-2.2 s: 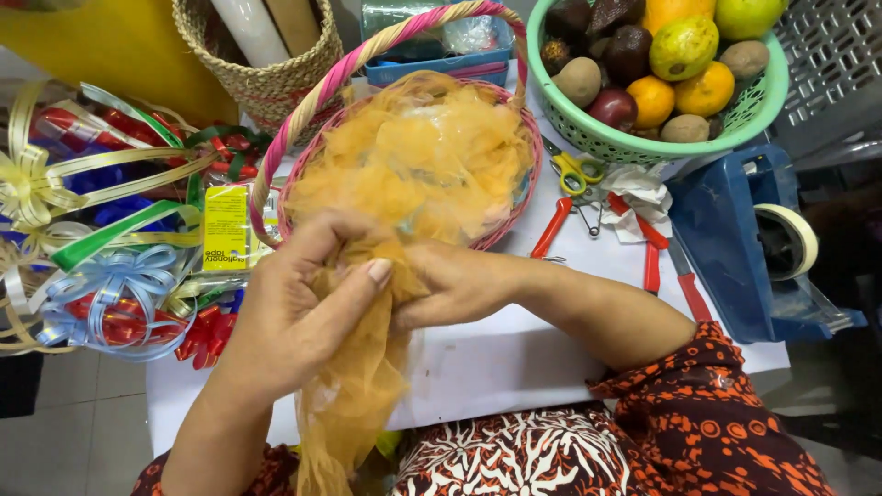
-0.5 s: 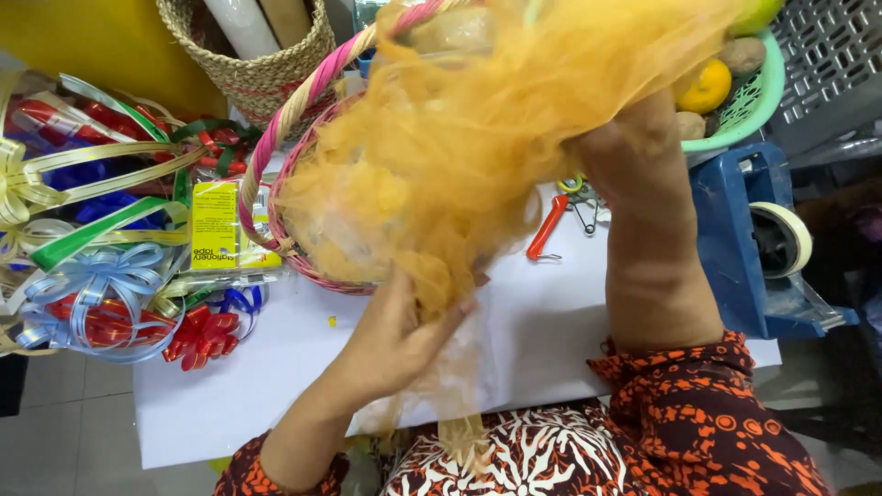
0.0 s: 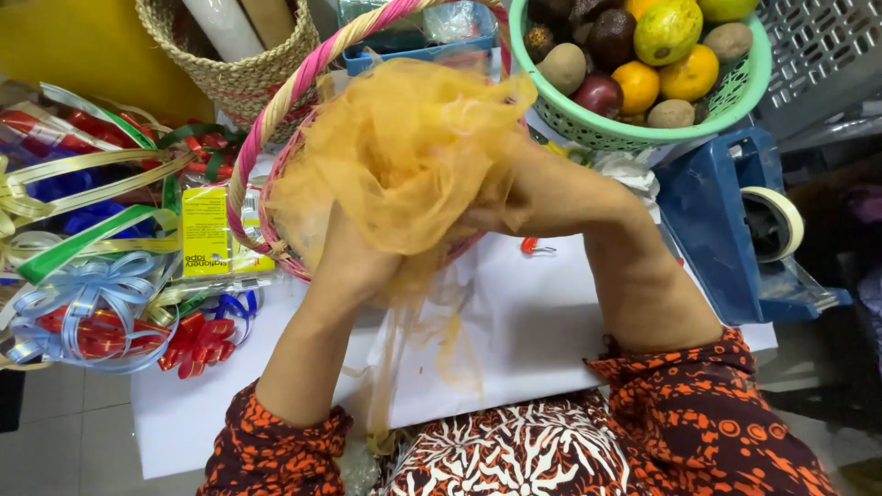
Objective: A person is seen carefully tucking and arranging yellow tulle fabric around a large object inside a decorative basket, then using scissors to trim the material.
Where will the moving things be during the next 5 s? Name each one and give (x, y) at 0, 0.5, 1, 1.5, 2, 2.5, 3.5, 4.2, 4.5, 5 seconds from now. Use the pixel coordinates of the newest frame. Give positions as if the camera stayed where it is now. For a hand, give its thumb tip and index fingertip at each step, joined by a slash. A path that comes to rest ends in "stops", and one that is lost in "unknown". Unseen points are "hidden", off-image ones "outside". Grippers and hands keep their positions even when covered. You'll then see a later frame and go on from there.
yellow tulle fabric: (413, 158) (391, 153) (393, 144) (401, 142) (398, 150) (401, 150) (480, 200) (516, 111) (540, 96) (391, 139)
yellow-handled scissors: (554, 149) (554, 149) (546, 159) (584, 272) (449, 354) (494, 314) hidden (573, 169) stops
left hand: (453, 224)/(468, 195) (448, 182)/(462, 149) (413, 170)/(421, 125) (392, 148)/(415, 124) (419, 157)/(425, 113) (411, 182)/(421, 134) (461, 250)/(469, 223) (346, 135)/(352, 93) (358, 139)/(338, 115) (346, 142)/(331, 111)
right hand: (450, 221)/(424, 182) (578, 188)/(579, 176) (567, 171)/(566, 157) (607, 286)/(585, 256) (471, 387)/(442, 331) (526, 323)/(503, 297) (564, 225)/(544, 123) (663, 98)/(664, 96) (513, 107)/(525, 57) (423, 114)/(426, 83)

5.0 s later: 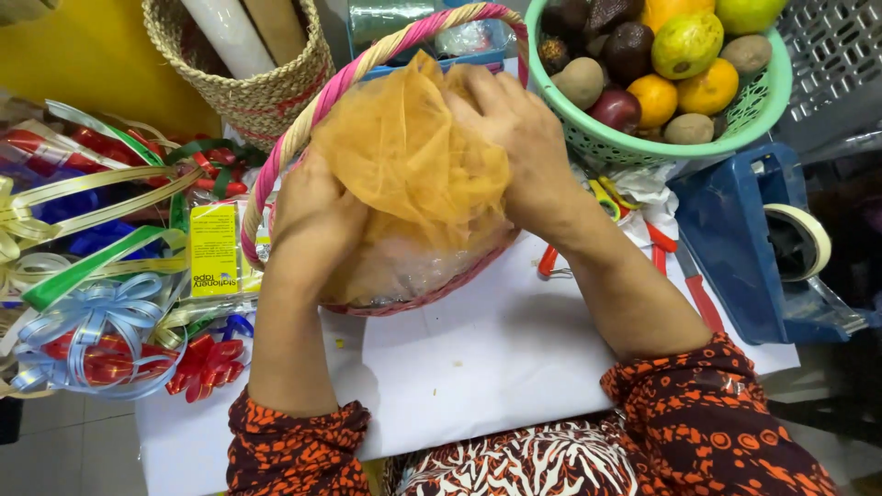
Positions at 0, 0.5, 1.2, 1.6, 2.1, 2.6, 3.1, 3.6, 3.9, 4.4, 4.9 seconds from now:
yellow tulle fabric: (411, 158) (403, 165) (383, 215) (398, 185) (413, 178) (421, 180) (410, 187) (405, 182) (422, 165) (425, 171) (416, 196)
left hand: (365, 161)/(348, 129) (414, 242)/(378, 180) (349, 211)/(297, 154) (359, 229)/(327, 160) (356, 252)/(340, 168) (403, 253)/(358, 171) (371, 225)/(311, 176) (357, 215)/(305, 178) (460, 214)/(382, 137) (448, 203)/(369, 111) (443, 216)/(351, 111)
right hand: (444, 133)/(448, 102) (411, 151)/(398, 77) (464, 228)/(398, 198) (427, 202)/(402, 134) (522, 146)/(450, 103) (508, 212)/(469, 109) (500, 195)/(426, 102) (474, 194)/(453, 117) (475, 199)/(458, 121) (486, 187)/(447, 95) (396, 133)/(369, 105)

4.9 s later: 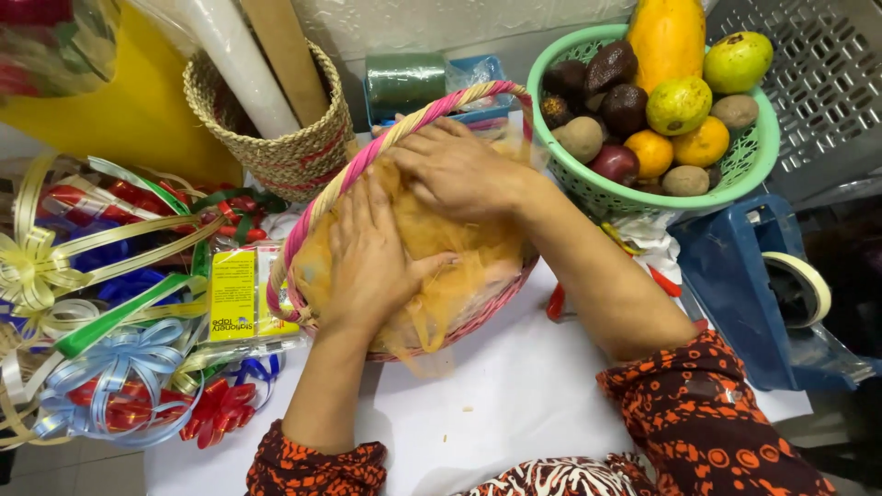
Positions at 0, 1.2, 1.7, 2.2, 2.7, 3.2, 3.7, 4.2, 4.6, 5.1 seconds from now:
yellow tulle fabric: (430, 245) (425, 230) (431, 232) (428, 232) (429, 235) (430, 229) (432, 233) (425, 227) (425, 227) (443, 219)
left hand: (456, 265)/(372, 168) (437, 252)/(366, 179) (444, 273)/(377, 175) (438, 268)/(382, 184) (442, 268)/(378, 183) (435, 255)/(352, 188) (428, 252)/(361, 191) (426, 250)/(361, 192) stops
right hand: (412, 187)/(387, 161) (432, 155)/(418, 141) (457, 205)/(469, 161) (453, 171)/(466, 148) (452, 181)/(413, 171) (445, 151)/(437, 146) (447, 153)/(434, 149) (445, 154)/(433, 154) (438, 165)/(435, 159) (365, 430)/(359, 391)

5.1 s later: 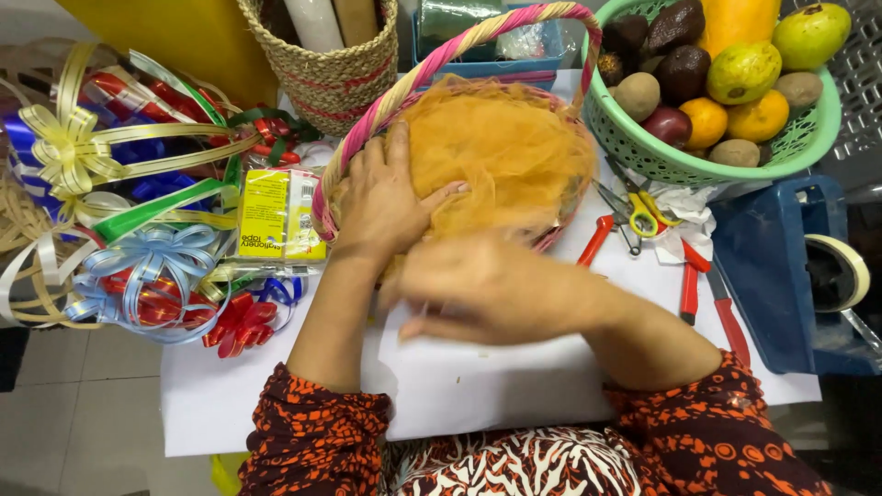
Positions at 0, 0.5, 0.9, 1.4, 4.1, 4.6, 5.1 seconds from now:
yellow tulle fabric: (482, 158) (473, 175) (472, 173) (479, 168) (475, 165) stops
left hand: (461, 183)/(397, 121) (467, 180)/(403, 122) (469, 179)/(403, 119) (422, 178)/(406, 124) (418, 154)/(402, 129) (416, 149)/(396, 116) (445, 157)/(399, 109)
right hand: (404, 335)/(397, 301) (304, 458)/(294, 460) outside (388, 489)/(403, 472) outside/(229, 481) unknown

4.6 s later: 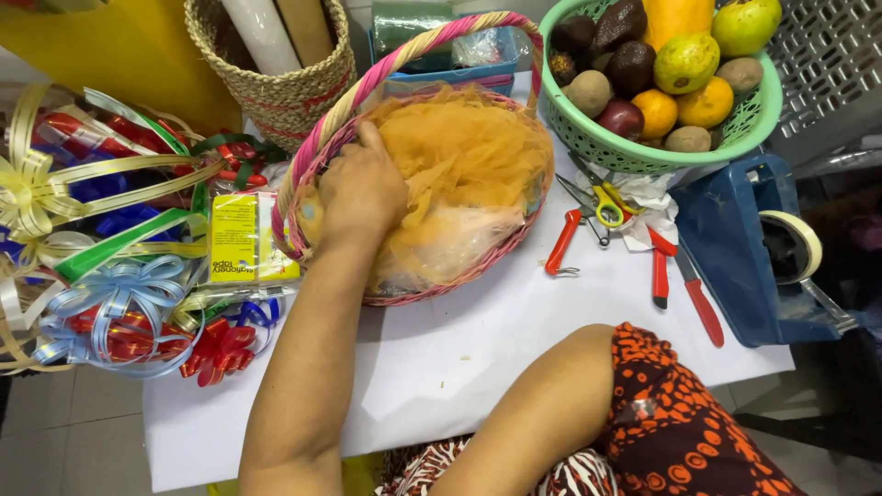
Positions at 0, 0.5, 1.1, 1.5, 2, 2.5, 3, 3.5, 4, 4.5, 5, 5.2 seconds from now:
yellow tulle fabric: (441, 172) (443, 175) (422, 195) (428, 190) (399, 197) (401, 199) (395, 200) (402, 194) (405, 184) (421, 169) (430, 176) (432, 179)
left hand: (381, 169)/(359, 137) (409, 174)/(359, 132) (415, 166)/(358, 120) (426, 186)/(389, 137) (643, 344)/(617, 311) (668, 370)/(711, 367) (711, 426)/(641, 455) (763, 487)/(789, 465) (544, 277)/(558, 260) (371, 206)/(388, 180) stops

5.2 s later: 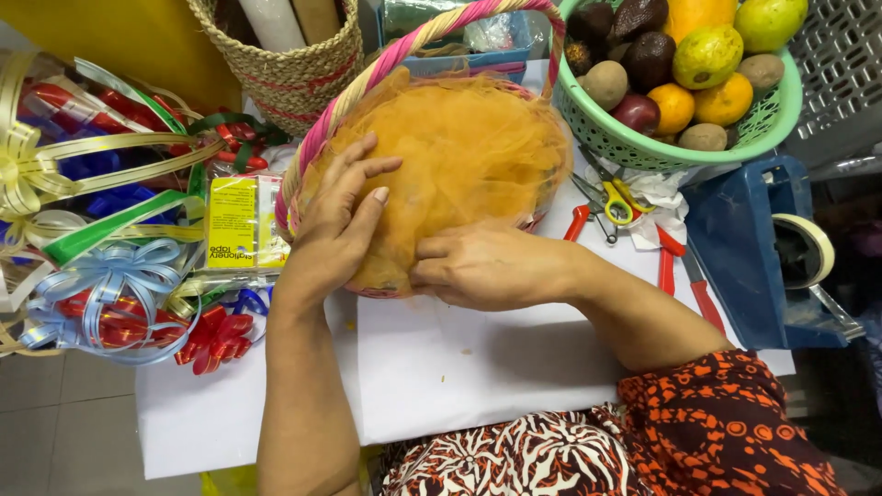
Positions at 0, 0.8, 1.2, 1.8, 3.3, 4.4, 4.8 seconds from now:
left hand: (379, 195)/(399, 164) (383, 181)/(397, 161) (436, 217)/(414, 160) (451, 242)/(418, 156) (411, 192)/(405, 143) (461, 249)/(434, 155) (452, 245)/(432, 155)
right hand: (425, 288)/(427, 283) (400, 308)/(396, 286) (403, 346)/(383, 287) (514, 213)/(495, 189) (475, 232)/(440, 201) (476, 239)/(490, 224) (470, 243)/(475, 236)

